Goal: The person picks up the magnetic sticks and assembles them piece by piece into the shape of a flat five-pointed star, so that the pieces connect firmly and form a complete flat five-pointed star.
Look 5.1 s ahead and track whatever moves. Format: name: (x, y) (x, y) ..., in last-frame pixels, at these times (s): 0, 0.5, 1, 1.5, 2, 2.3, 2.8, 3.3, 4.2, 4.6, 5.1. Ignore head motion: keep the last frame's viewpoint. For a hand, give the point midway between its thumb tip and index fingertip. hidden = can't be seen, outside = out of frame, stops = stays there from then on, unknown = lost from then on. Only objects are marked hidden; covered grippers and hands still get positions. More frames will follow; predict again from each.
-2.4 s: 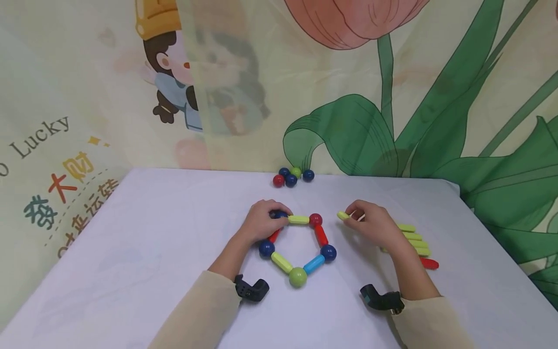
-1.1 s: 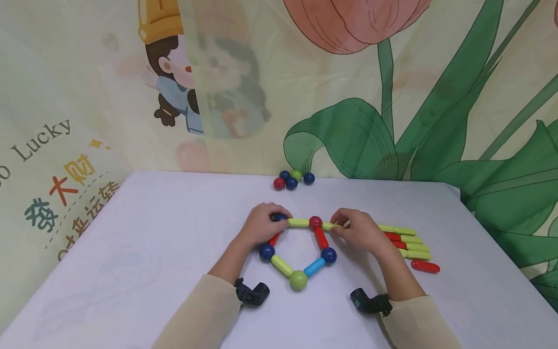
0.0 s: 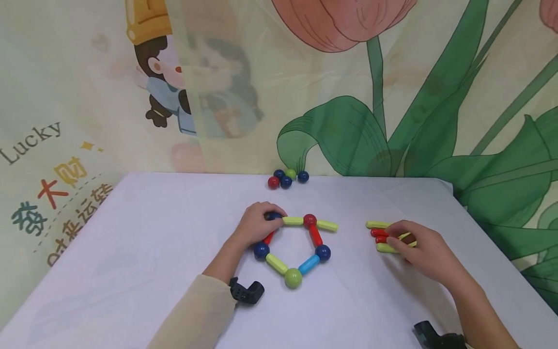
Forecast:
red magnetic stick: (419, 261) (419, 261) (420, 263) (408, 248) (373, 233) (355, 237) (340, 244) (339, 247) (335, 240) stops
right hand: (385, 240) (409, 253) (413, 267) (402, 252) (365, 237) (348, 240) (335, 248) (336, 251) (337, 233) (326, 202) (320, 182)

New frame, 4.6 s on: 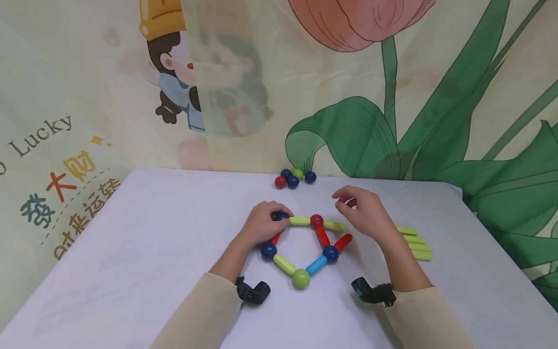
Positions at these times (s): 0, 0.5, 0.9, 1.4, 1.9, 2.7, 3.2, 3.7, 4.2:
dark blue magnetic ball: (310, 177) (310, 177) (310, 177) (310, 177) (312, 177) (315, 180) (318, 171) (329, 173) (340, 181)
right hand: (335, 203) (328, 183) (323, 178) (316, 174) (314, 176) (315, 180) (319, 171) (329, 172) (340, 180)

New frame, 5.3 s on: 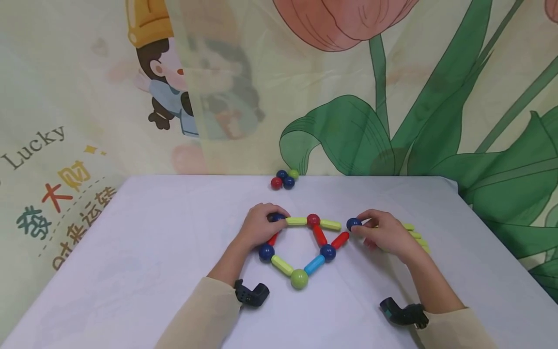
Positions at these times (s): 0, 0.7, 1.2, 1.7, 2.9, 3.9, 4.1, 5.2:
pentagon frame of magnetic sticks and balls: (296, 247) (296, 247) (296, 247) (298, 245) (313, 257) stops
lime green magnetic stick: (330, 225) (330, 225) (330, 225) (327, 220) (302, 217) stops
red magnetic stick: (340, 240) (340, 240) (340, 240) (336, 232) (319, 219) stops
dark blue magnetic ball: (354, 225) (350, 230) (348, 228) (344, 221) (309, 205) stops
right hand: (354, 226) (351, 231) (348, 228) (338, 226) (330, 231) (347, 253) (364, 242) (394, 254)

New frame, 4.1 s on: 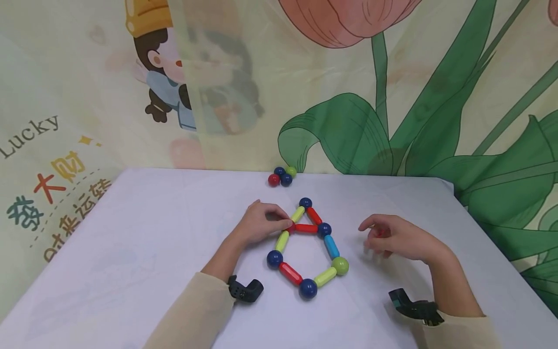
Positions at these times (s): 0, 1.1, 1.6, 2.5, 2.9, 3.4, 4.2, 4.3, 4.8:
lime green magnetic stick: hidden (388, 249) (380, 235) (343, 232) stops
right hand: (360, 241) (389, 254) (379, 242) (343, 238) (344, 239) (347, 238) (390, 235) (396, 237) (408, 246)

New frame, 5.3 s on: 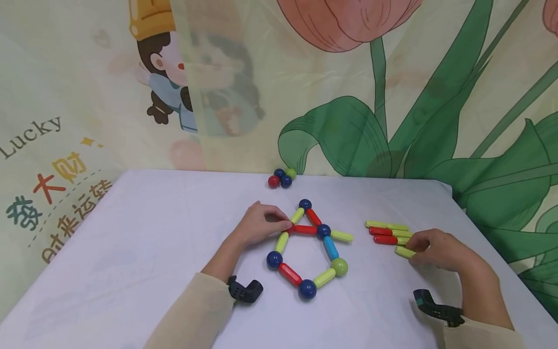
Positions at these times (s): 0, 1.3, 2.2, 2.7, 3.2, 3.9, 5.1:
lime green magnetic stick: (406, 253) (367, 253) (353, 253) stops
right hand: (408, 256) (365, 257) (353, 251) (352, 245) (354, 234) (318, 187) (290, 183)

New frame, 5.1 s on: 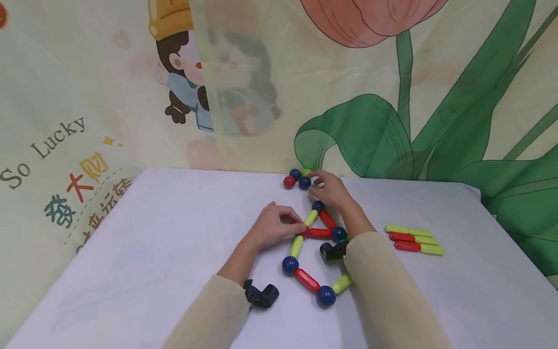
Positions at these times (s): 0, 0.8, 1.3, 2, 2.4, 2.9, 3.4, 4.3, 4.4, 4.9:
dark blue magnetic ball: (304, 182) (311, 180) (321, 174) (335, 189) (347, 196) (365, 210) (379, 229) (381, 244) stops
right hand: (307, 184) (309, 179) (319, 173) (332, 188) (344, 194) (362, 208) (374, 226) (377, 244) stops

